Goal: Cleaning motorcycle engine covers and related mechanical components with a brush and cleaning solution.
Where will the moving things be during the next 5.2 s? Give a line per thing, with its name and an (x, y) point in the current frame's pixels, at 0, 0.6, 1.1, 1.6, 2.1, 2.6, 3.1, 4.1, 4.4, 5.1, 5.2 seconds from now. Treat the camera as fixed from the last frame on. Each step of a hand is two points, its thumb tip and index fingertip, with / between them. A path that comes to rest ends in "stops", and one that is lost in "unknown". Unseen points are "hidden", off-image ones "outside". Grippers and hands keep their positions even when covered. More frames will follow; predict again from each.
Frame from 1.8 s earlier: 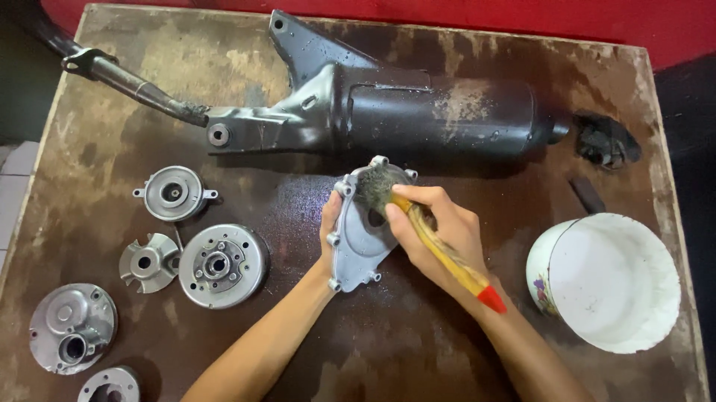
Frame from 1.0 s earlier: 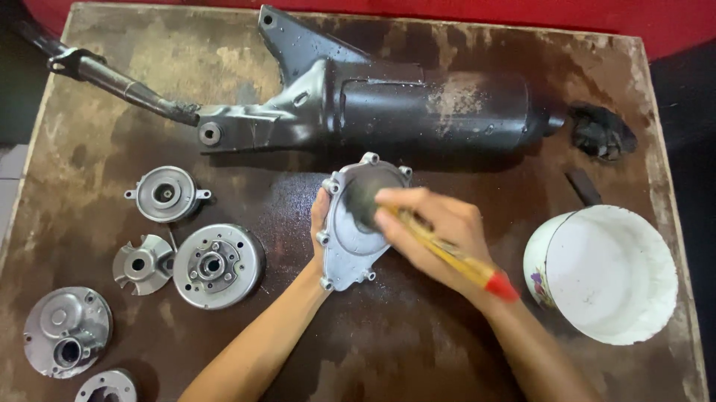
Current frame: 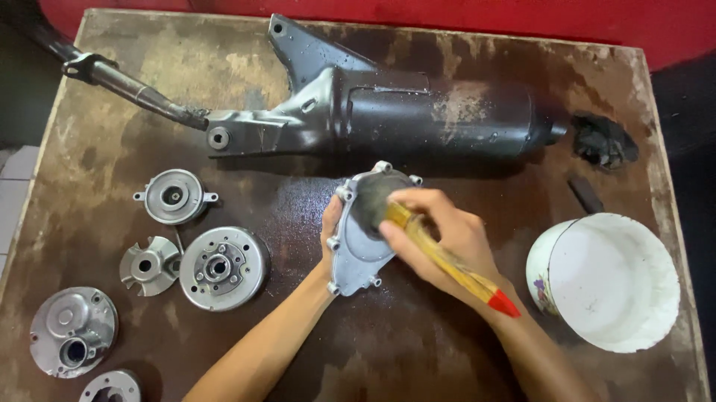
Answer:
silver metal engine cover: (368, 228) (367, 230) (369, 232) (365, 231) (363, 225) (368, 232) (365, 229) (365, 229) (359, 224) (351, 223) (347, 219)
yellow paintbrush with red tip: (434, 248) (430, 263) (447, 241) (441, 247) (431, 255) (436, 254) (436, 249) (432, 256) (429, 261) (446, 265) (443, 251)
left hand: (333, 194)/(383, 176) (333, 196)/(382, 182) (335, 199)/(387, 184) (330, 199)/(386, 181) (320, 194)/(374, 180) (330, 198)/(385, 180) (326, 195)/(386, 181) (322, 191)/(382, 182) (307, 187)/(381, 173) (289, 190)/(373, 172) (291, 191)/(372, 173)
right hand: (386, 228)/(398, 197) (379, 249)/(384, 222) (409, 208)/(420, 190) (395, 220)/(404, 201) (382, 241)/(387, 221) (392, 230)/(402, 207) (391, 221)/(399, 200) (386, 237)/(388, 214) (384, 252)/(381, 227) (393, 257)/(389, 237) (399, 227)/(406, 207)

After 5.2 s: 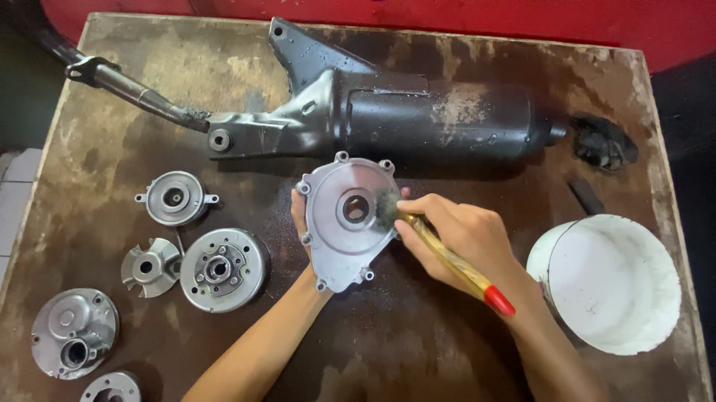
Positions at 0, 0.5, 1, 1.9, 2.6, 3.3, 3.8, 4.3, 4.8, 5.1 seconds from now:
silver metal engine cover: (347, 220) (350, 223) (349, 223) (364, 226) (364, 227) (368, 228) (369, 230) (367, 226) (356, 222) (355, 222)
yellow paintbrush with red tip: (442, 251) (448, 254) (446, 260) (447, 242) (431, 268) (431, 257) (417, 293) (411, 301) (414, 290) (419, 287)
left hand: (290, 192)/(371, 174) (292, 194)/(358, 179) (298, 189)/(359, 174) (315, 190)/(373, 181) (317, 186)/(385, 176) (328, 186)/(389, 178) (327, 186)/(397, 179) (324, 188)/(391, 178) (302, 184)/(383, 174) (300, 186)/(383, 173)
right hand: (398, 227)/(404, 207) (397, 247)/(392, 223) (393, 259)/(388, 234) (398, 220)/(402, 196) (379, 257)/(375, 233) (385, 232)/(388, 206) (364, 289)/(355, 270) (359, 304)/(349, 281) (365, 283)/(356, 261) (373, 293)/(362, 272)

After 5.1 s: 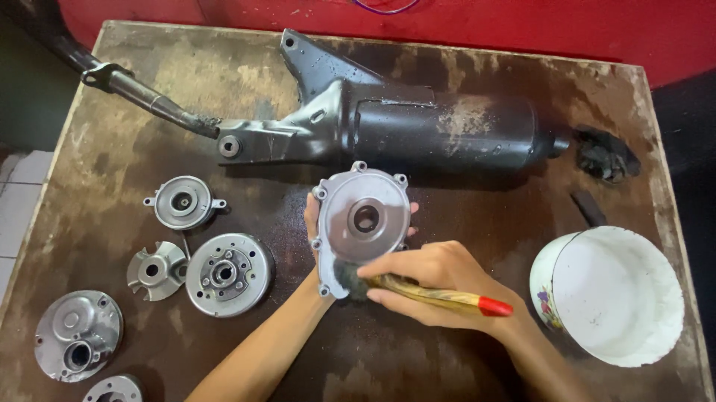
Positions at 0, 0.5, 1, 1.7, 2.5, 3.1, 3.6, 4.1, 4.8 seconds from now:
yellow paintbrush with red tip: (422, 293) (440, 276) (451, 267) (451, 257) (455, 255) (464, 246) (454, 251) (434, 263) (436, 263)
left hand: (305, 191)/(387, 180) (297, 191)/(380, 178) (290, 193)/(374, 174) (291, 197)/(371, 173) (298, 197)/(369, 174) (313, 193)/(371, 179) (313, 193)/(371, 180) (315, 192)/(373, 180) (332, 194)/(389, 182)
right hand: (376, 298)/(366, 277) (392, 268)/(382, 242) (405, 244)/(405, 226) (401, 251)/(397, 234) (403, 245)/(398, 223) (416, 217)/(416, 189) (403, 226)/(404, 200) (383, 242)/(383, 220) (387, 254)/(382, 240)

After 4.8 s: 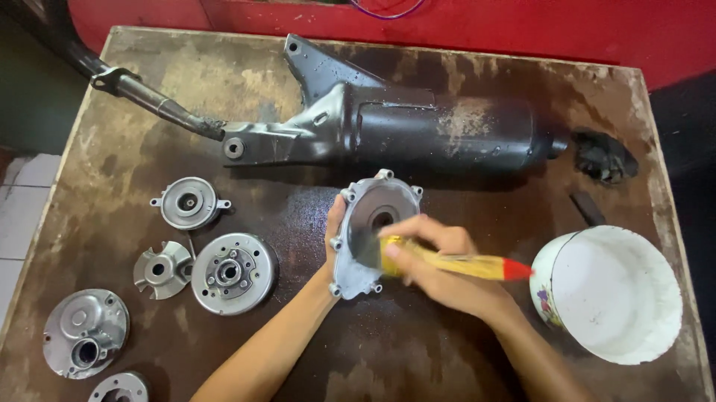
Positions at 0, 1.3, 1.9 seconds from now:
yellow paintbrush with red tip: (439, 261) (456, 256) (453, 259)
right hand: (390, 252)/(385, 239) (422, 235)/(418, 234) (417, 248)/(413, 245)

